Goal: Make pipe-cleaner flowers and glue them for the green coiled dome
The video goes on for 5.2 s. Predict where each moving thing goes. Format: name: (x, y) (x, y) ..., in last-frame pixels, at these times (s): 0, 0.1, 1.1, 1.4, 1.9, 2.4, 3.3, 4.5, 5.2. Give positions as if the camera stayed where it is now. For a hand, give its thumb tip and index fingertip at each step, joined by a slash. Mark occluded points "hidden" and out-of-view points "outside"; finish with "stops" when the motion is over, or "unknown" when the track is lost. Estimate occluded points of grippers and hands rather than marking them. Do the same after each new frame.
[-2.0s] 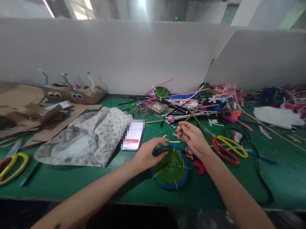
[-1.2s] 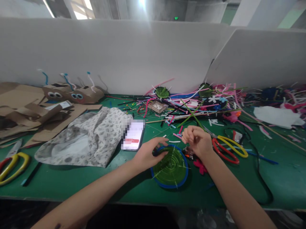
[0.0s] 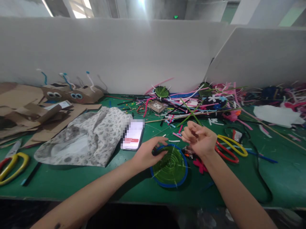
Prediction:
pink hot glue gun: (190, 153) (190, 153) (190, 153) (190, 153) (190, 153) (190, 153) (190, 153) (202, 151) (196, 138)
left hand: (165, 152)/(167, 140) (165, 152)/(167, 140) (165, 152)/(167, 140) (165, 152)/(167, 140) (165, 152)/(167, 140) (163, 137)/(164, 134) (160, 119)/(162, 122) (164, 124)/(164, 126) (161, 134)/(162, 136)
right hand: (196, 132)/(198, 133) (196, 132)/(197, 133) (195, 132)/(198, 134) (192, 132)/(197, 136) (193, 133)/(195, 136) (172, 137)/(174, 134) (184, 122)/(175, 126) (210, 162)/(212, 154) (182, 150)/(183, 147)

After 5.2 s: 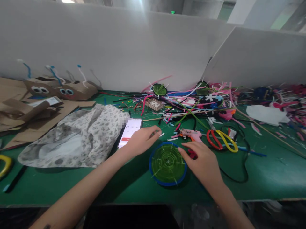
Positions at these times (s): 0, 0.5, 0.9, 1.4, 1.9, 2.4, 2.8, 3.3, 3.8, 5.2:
green coiled pipe-cleaner dome with blue rim: (168, 163) (168, 164) (169, 165) (169, 166) (177, 158) (174, 155) stops
left hand: (160, 133)/(161, 135) (167, 144)/(155, 152) (165, 139)/(159, 151) (167, 147)/(166, 149) (166, 147)/(172, 140) (164, 150)/(171, 137) (164, 170)/(177, 147) (166, 171)/(177, 147) (172, 173)/(176, 148) (163, 145)/(170, 131)
right hand: (182, 149)/(183, 145) (178, 151)/(176, 147) (179, 152)/(180, 144) (180, 155)/(181, 150) (180, 171)/(175, 164) (182, 180)/(179, 183) (178, 169)/(171, 175) (224, 179)/(226, 179) (176, 157)/(178, 165) (216, 170)/(213, 163)

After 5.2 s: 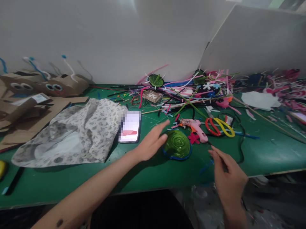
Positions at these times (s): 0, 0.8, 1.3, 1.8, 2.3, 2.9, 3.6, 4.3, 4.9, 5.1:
green coiled pipe-cleaner dome with blue rim: (177, 144) (175, 143) (174, 142) (183, 142) (181, 140) (186, 141) (186, 141) (180, 131) (159, 134) (160, 142)
left hand: (165, 135)/(170, 120) (175, 166)/(178, 131) (174, 164)/(176, 128) (175, 164)/(176, 128) (174, 164)/(175, 127) (150, 149)/(171, 136) (117, 119)/(143, 90) (166, 126)/(164, 132) (160, 134)/(161, 135) (161, 151)/(160, 150)
right hand: (215, 154)/(213, 148) (259, 157)/(262, 157) (180, 150)/(181, 155) (227, 145)/(230, 146) (178, 149)/(176, 141) (171, 183)/(159, 174) (164, 224)/(153, 195) (197, 143)/(185, 137) (187, 160)/(184, 138) (175, 156)/(180, 136)

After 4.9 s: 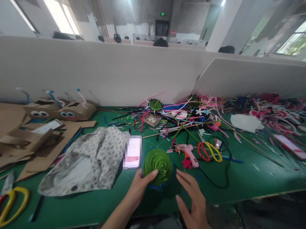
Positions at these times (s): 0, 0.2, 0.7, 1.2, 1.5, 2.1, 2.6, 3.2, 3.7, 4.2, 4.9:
green coiled pipe-cleaner dome with blue rim: (158, 168) (159, 176) (158, 179) (151, 181) (140, 192) (143, 181) (160, 162) (171, 153) (164, 138) (158, 135) (155, 134)
left hand: (158, 170)/(159, 167) (159, 185)/(159, 180) (162, 194)/(163, 190) (156, 193)/(156, 198) (142, 208)/(142, 209) (136, 195)/(137, 184) (157, 168)/(156, 165) (172, 164)/(170, 164) (160, 131)/(163, 141) (155, 128)/(155, 141) (146, 125)/(150, 125)
right hand: (179, 192)/(176, 175) (169, 190)/(173, 173) (184, 178)/(183, 180) (149, 177)/(149, 170) (163, 167)/(165, 167) (175, 154)/(171, 155) (214, 127)/(209, 131) (192, 138)/(193, 143) (167, 135)/(170, 125) (217, 135)/(209, 138) (201, 135)/(194, 142)

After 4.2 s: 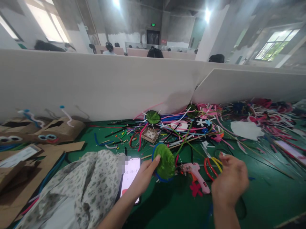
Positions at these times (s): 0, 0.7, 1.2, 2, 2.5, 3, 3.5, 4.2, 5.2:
green coiled pipe-cleaner dome with blue rim: (164, 162) (159, 159) (161, 168) (162, 163) (162, 162) (160, 160) (162, 161) (167, 168) (163, 168)
left hand: (160, 155)/(160, 170) (147, 149)/(152, 148) (157, 158)/(160, 156) (160, 157)/(164, 156) (158, 155)/(162, 155) (153, 152)/(159, 152) (154, 154)/(159, 153) (160, 160)/(165, 158) (155, 156)/(159, 154)
right hand: (237, 163)/(226, 165) (215, 161)/(207, 169) (175, 161)/(181, 171) (176, 166)/(179, 172) (177, 168)/(178, 180) (188, 161)/(186, 158) (198, 159)/(195, 160) (195, 152)/(194, 162) (197, 154)/(195, 159)

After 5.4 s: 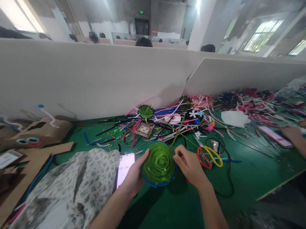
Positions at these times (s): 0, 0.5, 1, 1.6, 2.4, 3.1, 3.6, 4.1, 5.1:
green coiled pipe-cleaner dome with blue rim: (159, 163) (154, 158) (150, 155) (152, 155) (158, 167) (150, 158) (151, 161) (136, 148) (144, 148)
left hand: (150, 151)/(156, 150) (144, 148)/(149, 145) (139, 147)/(145, 142) (141, 148)/(147, 144) (149, 152)/(157, 152) (138, 147)/(145, 143) (141, 148)/(148, 145) (123, 142)/(129, 138) (140, 147)/(144, 142)
right hand: (173, 155)/(177, 161) (181, 149)/(181, 156) (190, 147)/(187, 159) (165, 159)/(171, 167) (172, 156)/(180, 166) (182, 146)/(178, 149) (182, 147)/(184, 163) (180, 153)/(184, 161) (184, 148)/(185, 149)

